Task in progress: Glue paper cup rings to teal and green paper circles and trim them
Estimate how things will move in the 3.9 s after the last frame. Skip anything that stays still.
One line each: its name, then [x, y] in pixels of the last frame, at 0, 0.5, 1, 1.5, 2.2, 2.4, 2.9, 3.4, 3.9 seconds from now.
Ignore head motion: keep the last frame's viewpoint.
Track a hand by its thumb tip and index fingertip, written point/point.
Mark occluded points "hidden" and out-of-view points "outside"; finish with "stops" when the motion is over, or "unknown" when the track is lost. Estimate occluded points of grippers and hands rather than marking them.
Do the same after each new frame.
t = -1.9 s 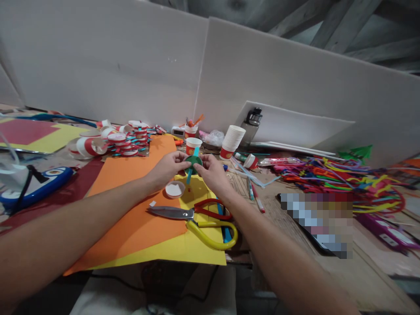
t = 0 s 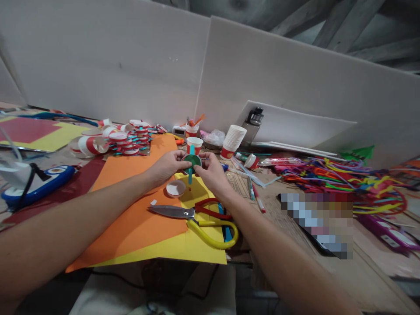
green paper circle with teal strip: [192, 163] [178, 152] [180, 153] [180, 154] [188, 158] [188, 157] [190, 156] [190, 157] [167, 171]
short red and white paper cup ring: [175, 188] [175, 188] [181, 182] [190, 172] [194, 165] [194, 163] [197, 161] stops
left hand: [193, 163]/[192, 160] [180, 151]/[175, 148] [181, 155]/[176, 148] [183, 154]/[181, 149] [189, 158]/[191, 152] [187, 155]/[190, 151] [192, 159]/[194, 160] [190, 156]/[194, 156] [171, 164]/[162, 168]
right hand: [194, 165]/[199, 156] [185, 175]/[187, 171] [178, 190]/[182, 177] [186, 179]/[191, 165] [186, 172]/[193, 160] [187, 168]/[195, 157] [192, 165]/[202, 155] [195, 161]/[201, 153] [206, 152]/[199, 157]

